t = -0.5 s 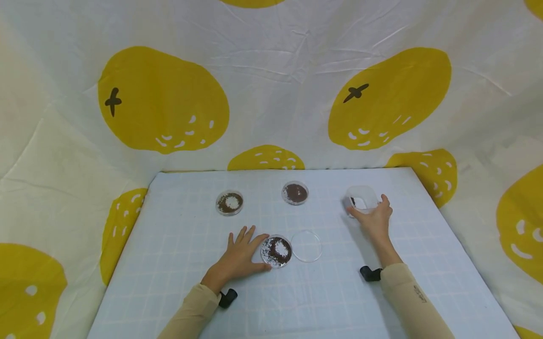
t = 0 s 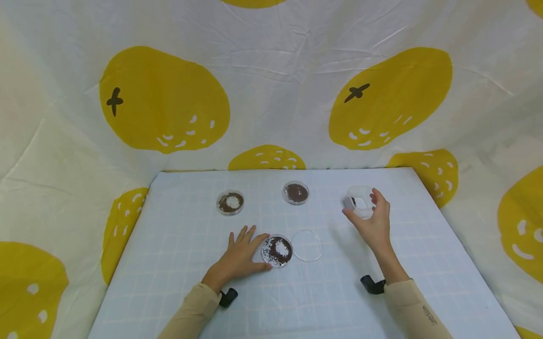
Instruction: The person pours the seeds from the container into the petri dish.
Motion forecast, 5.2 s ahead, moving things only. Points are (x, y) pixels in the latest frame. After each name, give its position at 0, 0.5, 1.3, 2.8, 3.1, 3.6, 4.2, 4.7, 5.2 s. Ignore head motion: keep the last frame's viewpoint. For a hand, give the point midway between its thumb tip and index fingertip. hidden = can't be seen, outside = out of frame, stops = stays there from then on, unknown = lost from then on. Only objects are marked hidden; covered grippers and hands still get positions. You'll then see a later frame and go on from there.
clear petri dish lid: (306, 245) (306, 245) (306, 245) (308, 244) (308, 243) (299, 246) (290, 247) (280, 249) (276, 251)
right hand: (361, 201) (340, 209) (315, 244) (311, 245) (307, 244) (296, 245) (285, 247) (278, 251) (274, 253)

